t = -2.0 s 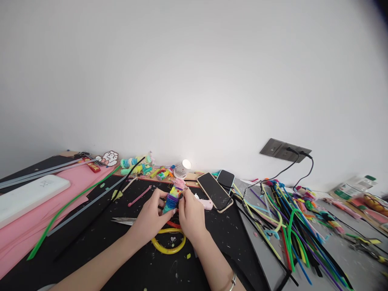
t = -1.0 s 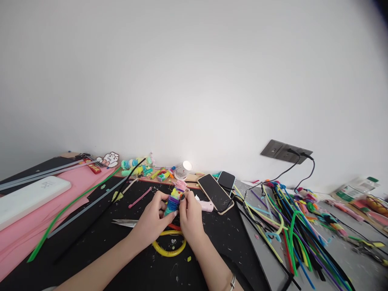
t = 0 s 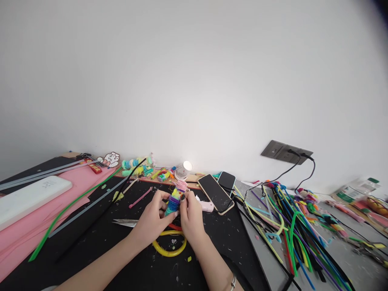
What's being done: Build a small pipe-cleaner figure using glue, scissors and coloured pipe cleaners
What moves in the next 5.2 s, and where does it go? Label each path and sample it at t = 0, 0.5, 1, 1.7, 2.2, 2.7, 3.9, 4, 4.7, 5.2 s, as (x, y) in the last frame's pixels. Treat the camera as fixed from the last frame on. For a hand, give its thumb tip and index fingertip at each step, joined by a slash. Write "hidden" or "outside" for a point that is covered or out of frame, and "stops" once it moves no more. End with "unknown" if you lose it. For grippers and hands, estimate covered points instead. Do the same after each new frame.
multicoloured pipe-cleaner figure: (174, 200) (174, 200) (173, 201) (173, 200) (174, 200) (173, 201) (173, 200) (173, 200) (172, 199) (148, 180)
scissors with yellow and red handles: (159, 233) (159, 233) (159, 233) (159, 233) (159, 233) (159, 233) (159, 233) (159, 233) (159, 233) (152, 226)
left hand: (176, 211)/(171, 200) (176, 211)/(172, 187) (175, 212)/(177, 192) (173, 207)/(175, 192) (174, 207)/(177, 193) (175, 206)/(177, 194) (172, 207)/(176, 193) (172, 207)/(176, 193) (173, 205)/(175, 191) (157, 183)/(152, 176)
right hand: (184, 198)/(182, 205) (186, 198)/(181, 203) (182, 201)/(176, 204) (182, 202)/(176, 203) (181, 202)/(174, 203) (180, 203)/(174, 206) (181, 202)/(175, 206) (181, 202)/(175, 205) (182, 201)/(176, 206) (173, 235)/(166, 218)

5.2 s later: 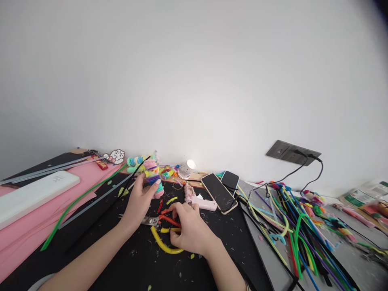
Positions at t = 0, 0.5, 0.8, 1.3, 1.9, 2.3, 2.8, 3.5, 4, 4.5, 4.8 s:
multicoloured pipe-cleaner figure: (153, 177) (131, 168) (134, 169) (168, 188) (170, 192) (170, 192) (170, 192) (170, 192) (169, 189) (141, 177) (142, 177)
scissors with yellow and red handles: (156, 222) (166, 216) (181, 195) (194, 190) (189, 195) (189, 195) (189, 195) (189, 195) (195, 191) (178, 197) (167, 204)
left hand: (161, 180)/(157, 174) (141, 170)/(131, 166) (144, 169)/(134, 166) (174, 190)/(170, 185) (170, 188)/(171, 185) (170, 188)/(170, 186) (171, 188)/(171, 186) (170, 189)/(171, 186) (169, 188)/(171, 185) (151, 177)/(146, 172) (154, 177)/(149, 170)
right hand: (177, 232)/(170, 215) (187, 227)/(180, 218) (190, 210)/(188, 200) (193, 200)/(196, 192) (189, 204)/(192, 200) (189, 204)/(193, 201) (189, 204)/(193, 202) (190, 203)/(194, 204) (196, 199)/(198, 199) (187, 211)/(183, 204) (176, 219)/(176, 210)

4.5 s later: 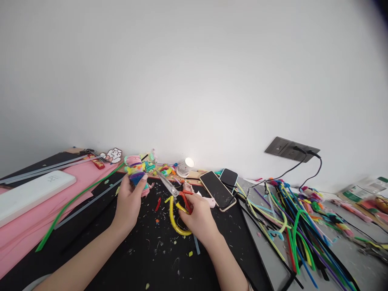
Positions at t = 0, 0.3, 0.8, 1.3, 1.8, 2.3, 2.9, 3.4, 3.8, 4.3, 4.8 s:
multicoloured pipe-cleaner figure: (137, 175) (138, 175) (142, 176) (162, 185) (173, 197) (175, 202) (176, 200) (175, 200) (177, 199) (174, 202) (173, 202)
scissors with yellow and red handles: (176, 196) (165, 202) (152, 200) (146, 191) stops
left hand: (148, 175)/(143, 170) (150, 176)/(145, 169) (151, 177)/(146, 170) (167, 187)/(165, 176) (175, 198)/(177, 186) (178, 204)/(181, 192) (178, 204)/(176, 190) (177, 206)/(170, 194) (168, 193)/(169, 198) (167, 192)/(168, 201) (167, 194)/(166, 204)
right hand: (184, 209)/(180, 202) (174, 217)/(173, 208) (163, 218)/(155, 209) (166, 221)/(154, 216) (188, 196)/(185, 202) (187, 196)/(179, 194) (183, 198)/(180, 200) (175, 201)/(173, 197) (178, 199)/(174, 194) (176, 203)/(178, 193) (175, 204)/(180, 194)

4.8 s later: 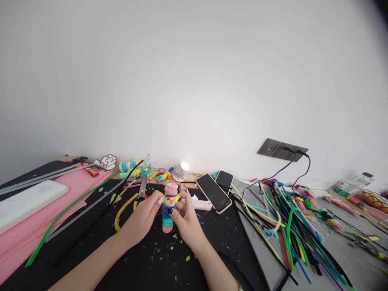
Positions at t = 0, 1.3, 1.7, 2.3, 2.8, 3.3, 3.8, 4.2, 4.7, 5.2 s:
left hand: (163, 199)/(162, 209) (163, 199)/(162, 209) (165, 200)/(164, 207) (173, 207)/(173, 192) (172, 205)/(174, 191) (173, 208)/(172, 194) (173, 211)/(162, 206) (168, 198)/(168, 208) stops
right hand: (170, 209)/(176, 199) (169, 210)/(177, 202) (171, 208)/(181, 203) (170, 210)/(181, 205) (184, 200)/(181, 205) (181, 203)/(173, 206) (179, 204)/(172, 207) (181, 202)/(174, 195) (181, 202)/(173, 195) (180, 202)/(172, 200)

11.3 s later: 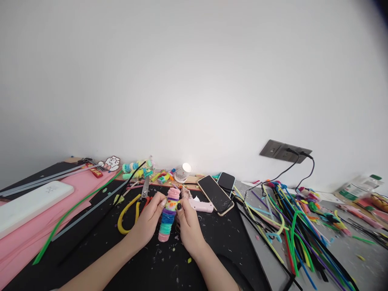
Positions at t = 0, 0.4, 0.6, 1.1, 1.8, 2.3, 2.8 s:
multicoloured pipe-cleaner figure: (169, 214) (167, 208) (168, 207) (170, 199) (140, 180) (142, 181) (135, 181)
scissors with yellow and red handles: (144, 198) (144, 198) (144, 198) (144, 198) (145, 202) (154, 207) (162, 205)
left hand: (167, 200)/(167, 208) (165, 195)/(164, 204) (165, 194)/(164, 203) (172, 201)/(168, 190) (145, 181)/(138, 173) (147, 182)/(141, 175) (137, 178)/(133, 178)
right hand: (179, 205)/(175, 214) (174, 207)/(174, 213) (167, 216)/(173, 210) (171, 213)/(177, 204) (154, 238)/(147, 222) (161, 230)/(162, 214) (174, 229)/(173, 209)

